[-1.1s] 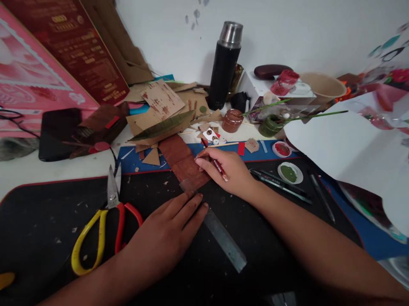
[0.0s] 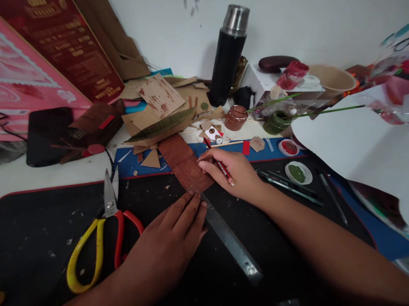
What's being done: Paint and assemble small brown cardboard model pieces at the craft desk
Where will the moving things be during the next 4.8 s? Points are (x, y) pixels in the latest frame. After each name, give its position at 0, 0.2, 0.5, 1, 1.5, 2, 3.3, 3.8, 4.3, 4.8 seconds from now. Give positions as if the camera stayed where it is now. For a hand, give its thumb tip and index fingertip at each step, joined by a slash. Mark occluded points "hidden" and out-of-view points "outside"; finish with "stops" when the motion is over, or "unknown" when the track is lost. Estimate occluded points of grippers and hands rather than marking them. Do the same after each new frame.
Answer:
left hand: (200, 226)/(206, 206) (198, 227)/(206, 207) (198, 228)/(207, 208) (197, 228)/(206, 209) (198, 227)/(206, 208) (192, 228)/(207, 210) stops

